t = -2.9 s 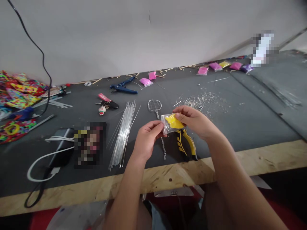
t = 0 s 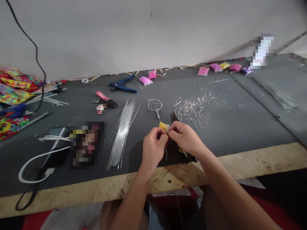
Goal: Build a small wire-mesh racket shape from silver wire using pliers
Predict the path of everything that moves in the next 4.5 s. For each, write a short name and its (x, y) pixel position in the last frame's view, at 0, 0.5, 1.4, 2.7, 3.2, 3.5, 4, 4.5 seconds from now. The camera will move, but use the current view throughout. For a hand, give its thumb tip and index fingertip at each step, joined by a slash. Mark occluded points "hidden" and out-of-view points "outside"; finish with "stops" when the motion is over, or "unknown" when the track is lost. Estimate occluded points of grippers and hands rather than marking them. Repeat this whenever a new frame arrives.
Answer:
small clear bag of yellow clay: (165, 128) (166, 130) (169, 135) (162, 129) (163, 131) stops
left hand: (165, 136)/(166, 136) (168, 139)/(168, 146) (166, 136)/(162, 141) (160, 130)/(159, 125) (157, 129)/(162, 126) (160, 130)/(163, 126) (159, 130)/(162, 126) (167, 134)/(164, 129)
right hand: (170, 133)/(170, 135) (171, 137)/(170, 141) (172, 133)/(174, 142) (172, 132)/(168, 130) (170, 129)/(165, 129) stops

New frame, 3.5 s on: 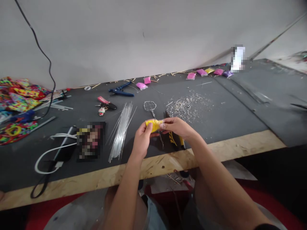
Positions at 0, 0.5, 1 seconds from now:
left hand: (152, 123)/(155, 121) (151, 123)/(154, 121) (157, 127)/(156, 123)

